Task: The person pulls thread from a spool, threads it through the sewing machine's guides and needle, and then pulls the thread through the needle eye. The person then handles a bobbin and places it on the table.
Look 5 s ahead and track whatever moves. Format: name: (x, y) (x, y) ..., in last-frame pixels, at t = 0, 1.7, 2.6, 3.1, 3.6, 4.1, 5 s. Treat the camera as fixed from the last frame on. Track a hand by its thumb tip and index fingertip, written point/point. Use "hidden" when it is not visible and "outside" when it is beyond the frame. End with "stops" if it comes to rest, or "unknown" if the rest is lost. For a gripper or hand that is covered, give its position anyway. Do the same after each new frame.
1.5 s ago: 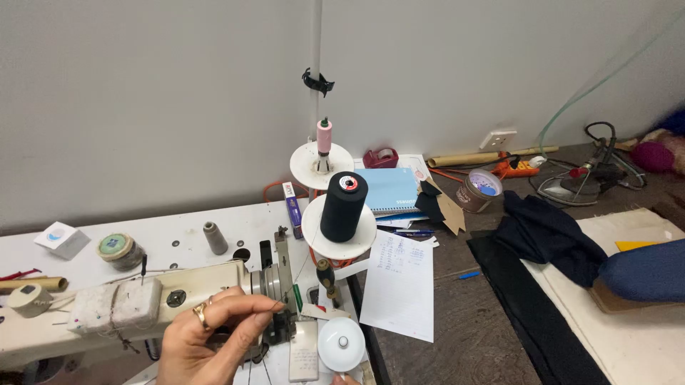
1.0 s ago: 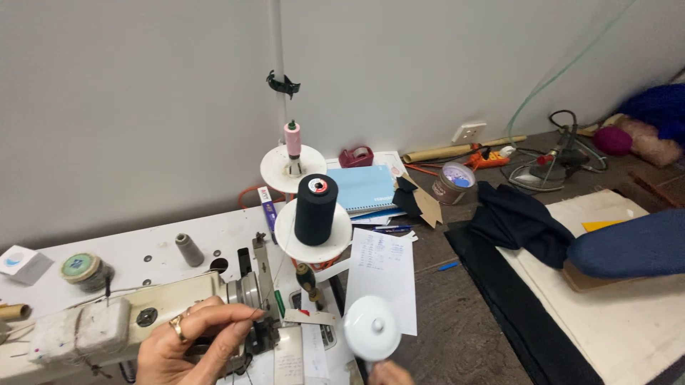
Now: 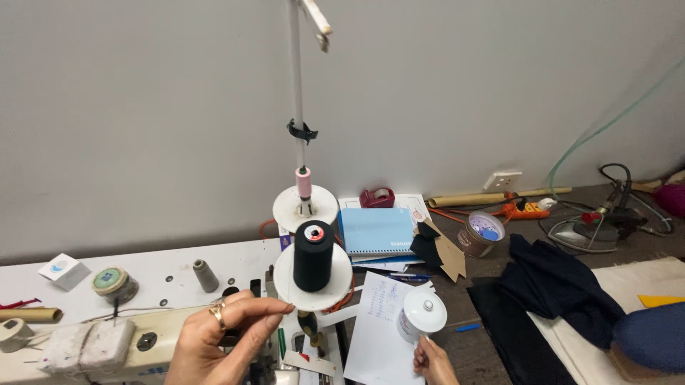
black sewing thread: (295, 307) outside (264, 231) (301, 170) (345, 118) (356, 116) (330, 48)
small metal bobbin with dark thread: hidden hidden hidden hidden (277, 150) (270, 139) (256, 119)
left hand: (277, 316)/(292, 311) outside (272, 237)/(258, 225) (286, 170)/(274, 170) (331, 128)/(336, 118) (353, 119)/(358, 106) (285, 82)/(284, 93)
right hand: (422, 334)/(422, 351) outside (270, 261)/(259, 225) (319, 172)/(316, 168) (371, 109)/(353, 118) (361, 104)/(340, 134) (341, 47)/(342, 57)

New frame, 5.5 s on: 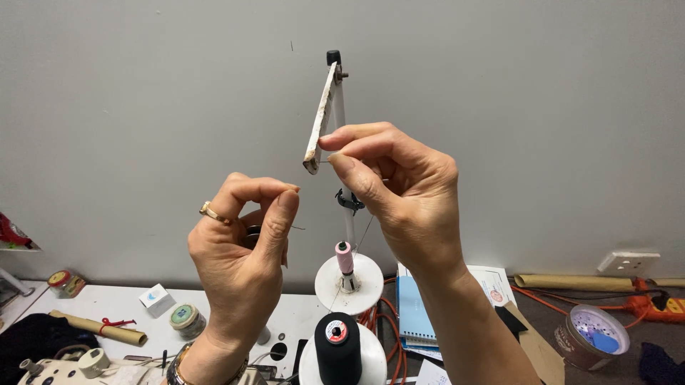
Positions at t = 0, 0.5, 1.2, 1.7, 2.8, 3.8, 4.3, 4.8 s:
small metal bobbin with dark thread: (253, 231) (248, 236) (246, 241) (242, 243) stops
left hand: (291, 192)/(289, 204) (286, 197)/(285, 208) (284, 204)/(284, 216) (280, 207)/(279, 217) (276, 208)/(277, 219) stops

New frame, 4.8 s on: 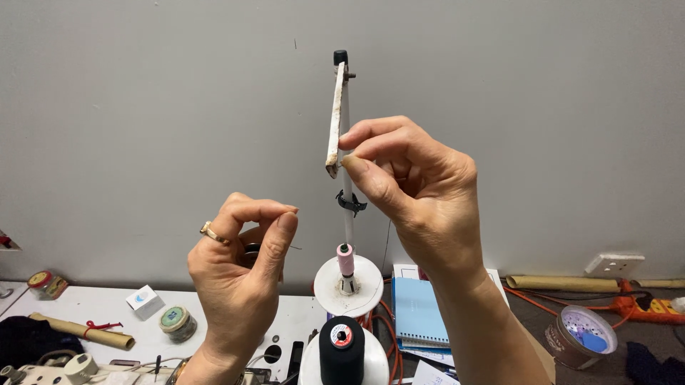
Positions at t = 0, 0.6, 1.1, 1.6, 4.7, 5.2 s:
black sewing thread: (340, 164) (340, 161) (336, 164) (332, 166) (115, 321) (67, 377)
small metal bobbin with dark thread: (252, 249) (249, 238) (259, 224) (270, 215) hidden hidden
left hand: (288, 215)/(289, 226) (290, 200)/(290, 210) (300, 179)/(310, 174) (322, 172)/(327, 166) unknown
right hand: (352, 162)/(353, 171) (350, 161)/(353, 173) (345, 165)/(346, 172) (343, 167)/(343, 167) (117, 320)/(118, 324) (69, 380)/(70, 376)

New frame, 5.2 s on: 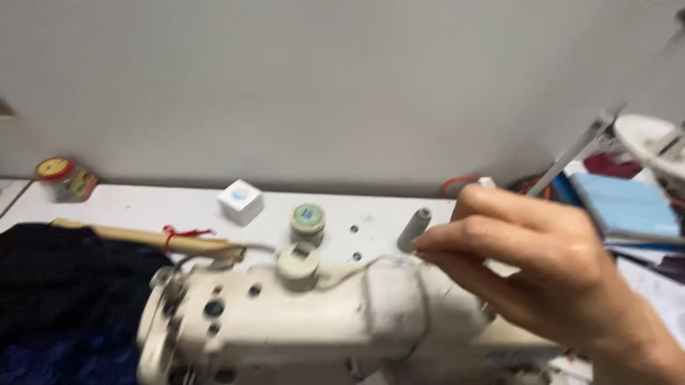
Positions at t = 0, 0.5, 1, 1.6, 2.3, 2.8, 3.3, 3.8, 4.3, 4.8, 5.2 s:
black sewing thread: (413, 249) outside outside (240, 363) (238, 375) (254, 356) (253, 354) outside (218, 376) (236, 348) (231, 349)
right hand: (426, 252)/(421, 246) outside outside (239, 368)/(253, 368) (234, 364)/(253, 366) (234, 365)/(250, 374) (238, 365)/(248, 368) outside (218, 368)/(228, 370) (224, 354)/(236, 359) (220, 364)/(234, 366)

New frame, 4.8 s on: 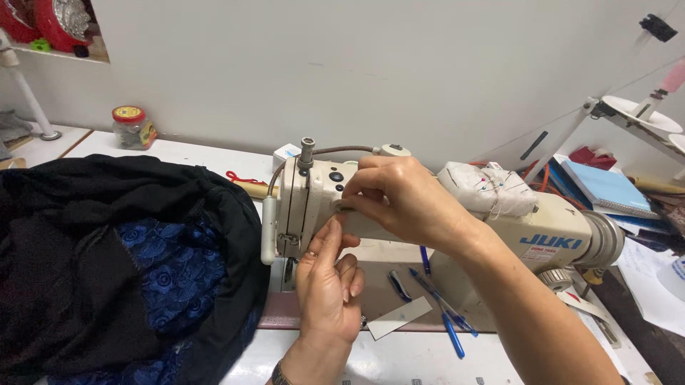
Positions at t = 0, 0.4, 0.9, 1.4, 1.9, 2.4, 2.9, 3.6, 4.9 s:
black sewing thread: (340, 211) (337, 211) (348, 228) (367, 219) (361, 204) (362, 207) (389, 210) (368, 222) (328, 230)
left hand: (333, 225)/(341, 223) (335, 217)/(342, 225) (327, 246)/(342, 255) (355, 245)/(350, 239) (304, 204)/(302, 221) (305, 205)/(301, 227) (402, 246)/(383, 271) (377, 214)/(351, 238) (294, 258)/(294, 256)
right hand: (344, 199)/(351, 205) (340, 206)/(348, 213) (355, 222)/(358, 223) outside/(421, 381) (324, 324)/(305, 308) (298, 329)/(261, 320) (494, 270)/(520, 320) (346, 253)/(347, 262) (404, 227)/(399, 229)

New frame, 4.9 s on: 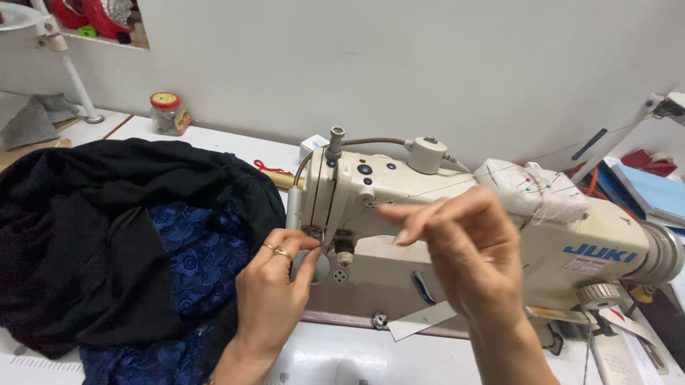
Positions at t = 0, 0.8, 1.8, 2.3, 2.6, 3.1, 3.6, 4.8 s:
black sewing thread: (353, 225) (359, 236) (347, 247) (369, 236) (370, 233) (364, 222) (375, 215) (352, 210)
left hand: (316, 250)/(316, 249) (318, 252)/(320, 254) (347, 243)/(336, 250) (321, 205)/(318, 215) (314, 210)/(313, 212) (317, 213)/(321, 207) (315, 206)/(321, 198) (322, 211)/(324, 205)
right hand: (439, 226)/(434, 228) (438, 263)/(442, 280) (347, 261)/(345, 243) (378, 242)/(376, 237) (378, 238)/(378, 235) (370, 227)/(374, 224) (372, 220)/(377, 214) (370, 214)/(374, 213)

